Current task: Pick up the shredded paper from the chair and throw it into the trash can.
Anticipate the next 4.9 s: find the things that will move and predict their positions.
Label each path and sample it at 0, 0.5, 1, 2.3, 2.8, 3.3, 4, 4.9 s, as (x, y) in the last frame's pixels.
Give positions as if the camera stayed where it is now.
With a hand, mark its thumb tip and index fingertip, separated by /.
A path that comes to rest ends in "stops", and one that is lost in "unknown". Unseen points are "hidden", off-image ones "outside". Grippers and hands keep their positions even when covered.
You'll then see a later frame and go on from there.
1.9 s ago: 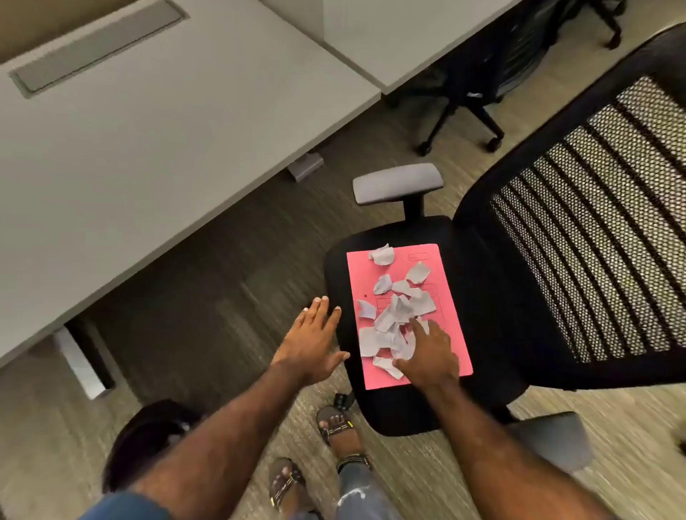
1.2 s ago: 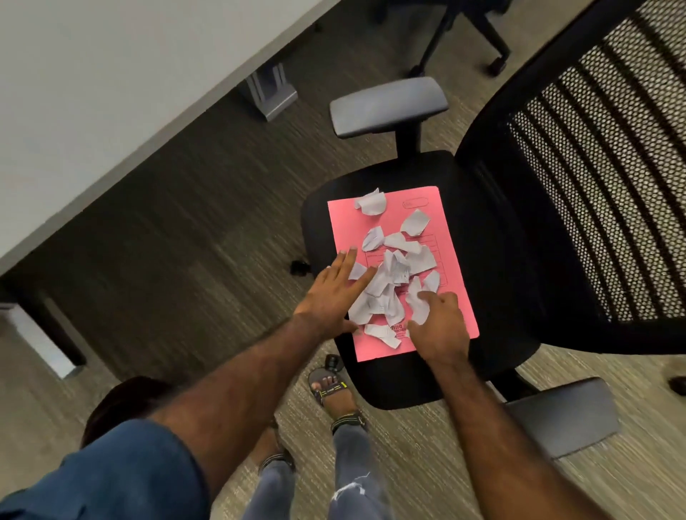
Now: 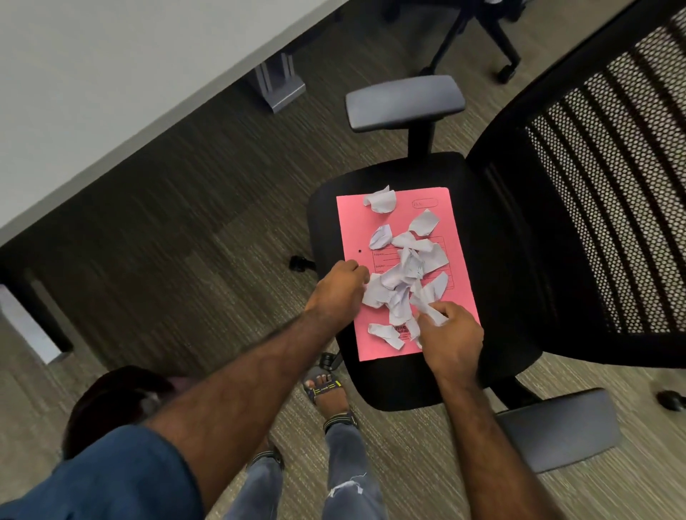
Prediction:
small white paper scrap: hidden (303, 295) (146, 370) hidden hidden hidden hidden hidden
bunch of white paper scraps: (427, 307) (378, 292) (225, 338) (151, 416) stops
crumpled white paper scrap: (376, 292) (376, 292) (376, 292) (376, 292) (376, 292) (376, 292) (376, 292) (382, 278)
bunch of large white paper scraps: (406, 267) (406, 267) (406, 267) (406, 267) (406, 267) (406, 267) (406, 267) (405, 282)
tiny white paper scrap: (386, 336) (386, 336) (386, 336) (386, 336) (386, 336) (386, 336) (386, 336) (385, 315)
left hand: (357, 284)/(363, 278) (311, 293)/(311, 288) (162, 364)/(167, 358) (59, 472)/(51, 466) (141, 383)/(127, 373) (289, 324)/(276, 302) (392, 354)/(388, 286) (368, 321)/(374, 289)
right hand: (423, 310)/(431, 307) (366, 301)/(371, 294) (194, 367)/(195, 360) (71, 470)/(66, 442) (159, 394)/(155, 357) (305, 294)/(308, 248) (392, 289)/(412, 252) (414, 276)/(415, 274)

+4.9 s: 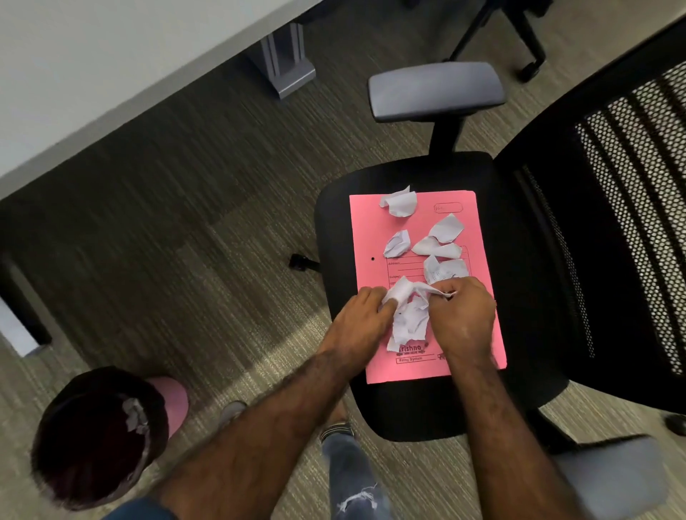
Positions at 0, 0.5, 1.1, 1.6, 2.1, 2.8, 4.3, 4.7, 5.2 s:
crumpled white paper scrap: (399, 292) (388, 284) (340, 284) (209, 318) (79, 394) (30, 470) hidden hidden hidden
bunch of large white paper scraps: (424, 298) (431, 286) (401, 272) (270, 288) (165, 355) (129, 424) (136, 427) stops
tiny white paper scrap: (397, 328) (395, 318) (334, 265) (325, 286) (318, 303) (318, 303) (318, 303) hidden hidden
left hand: (380, 339)/(388, 304) (369, 320)/(370, 296) (322, 315)/(323, 301) (193, 352)/(194, 337) (66, 430)/(66, 418) (29, 502)/(24, 496) (122, 354)/(82, 332) (176, 321)/(141, 299) (208, 307)/(180, 284)
right hand: (436, 292)/(437, 289) (437, 277)/(442, 273) (394, 271)/(396, 264) (230, 305)/(223, 304) (85, 397)/(77, 394) (35, 466)/(29, 472) (139, 345)/(153, 299) (192, 319)/(207, 283) (241, 309)/(258, 284)

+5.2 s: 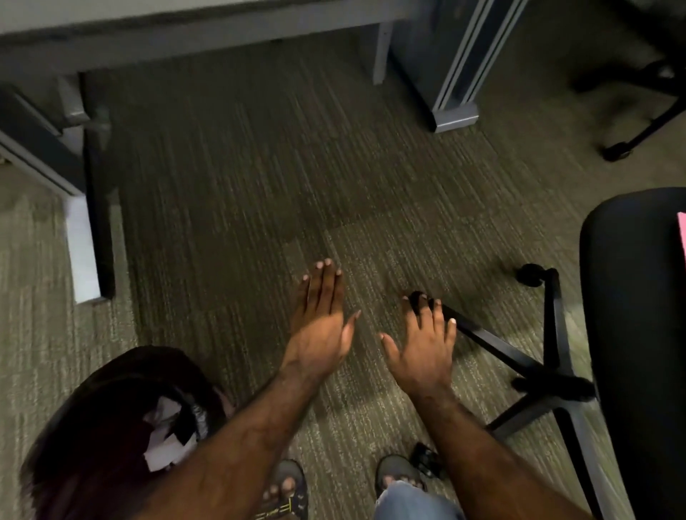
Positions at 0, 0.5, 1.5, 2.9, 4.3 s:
tiny white paper scrap: hidden hidden hidden (421, 330) (37, 495)
left hand: (355, 313)/(332, 270) (366, 309)/(348, 274) (379, 317)/(367, 287) (380, 328)/(365, 289) outside/(84, 495)
right hand: (384, 333)/(411, 307) (399, 351)/(417, 337) (421, 369)/(423, 337) (414, 345)/(414, 333) outside

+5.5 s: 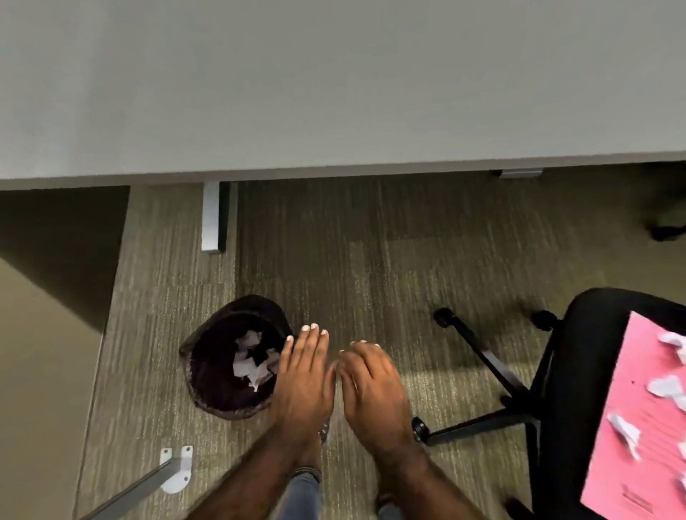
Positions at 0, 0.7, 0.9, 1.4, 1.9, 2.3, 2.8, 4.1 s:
narrow white paper scrap: (625, 434) (625, 434) (625, 434) (636, 452) (642, 455) (622, 436) hidden hidden
pair of flat white paper scraps: hidden outside outside outside outside (657, 446) (496, 376) (231, 348)
left hand: (331, 365)/(321, 339) (573, 419)/(560, 373) (616, 443)/(619, 400) (622, 452)/(645, 434) (625, 455)/(647, 444) (616, 433)/(619, 428) (471, 371)/(473, 368) (218, 382)/(221, 371)
right hand: (346, 372)/(345, 356) (586, 427)/(623, 401) (655, 447)/outside (685, 475)/outside outside (663, 459)/(672, 454) (492, 390)/(496, 382) (233, 367)/(242, 352)

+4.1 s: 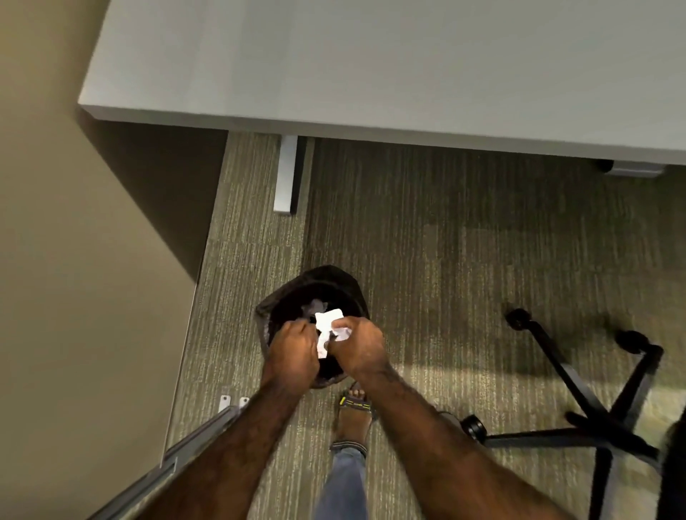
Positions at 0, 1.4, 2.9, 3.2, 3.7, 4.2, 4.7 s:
pair of flat white paper scraps: (330, 326) (473, 390) hidden hidden hidden hidden hidden
pair of curled white paper scraps: outside outside outside outside outside (600, 331) (453, 306)
pair of torn white paper scraps: outside outside outside outside outside outside (536, 327)
left hand: (308, 356)/(310, 345) (685, 374)/(678, 352) outside outside outside (672, 359)/(678, 355) (479, 336)/(489, 320)
right hand: (325, 344)/(333, 329) outside outside outside outside outside (530, 342)/(520, 328)

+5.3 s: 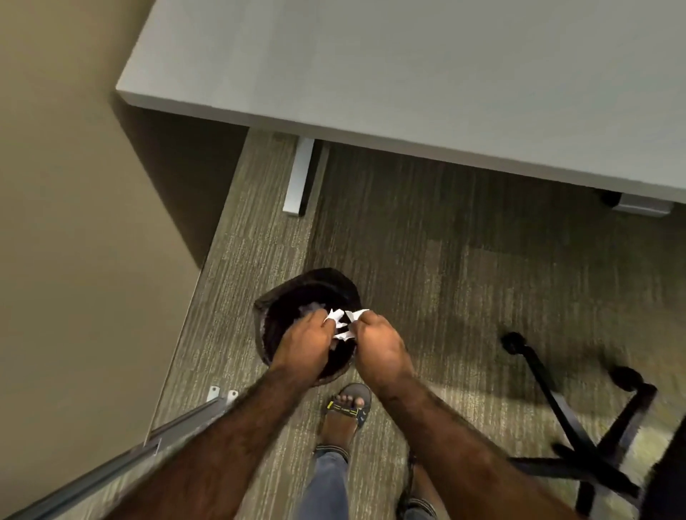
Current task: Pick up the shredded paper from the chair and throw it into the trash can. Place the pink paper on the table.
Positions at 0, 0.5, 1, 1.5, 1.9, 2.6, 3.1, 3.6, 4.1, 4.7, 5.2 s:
pair of curled white paper scraps: (334, 317) (317, 312) (300, 323) (300, 323) hidden hidden hidden hidden hidden hidden hidden
pair of torn white paper scraps: (350, 325) (306, 336) (342, 353) (387, 375) hidden hidden hidden hidden hidden hidden hidden
left hand: (321, 353)/(325, 336) (292, 362)/(299, 333) (362, 349)/(365, 325) (553, 369)/(553, 337) outside outside outside outside outside outside outside
right hand: (359, 346)/(353, 334) (326, 349)/(311, 328) (391, 354)/(390, 329) (568, 392)/(596, 360) outside outside outside outside outside outside unknown

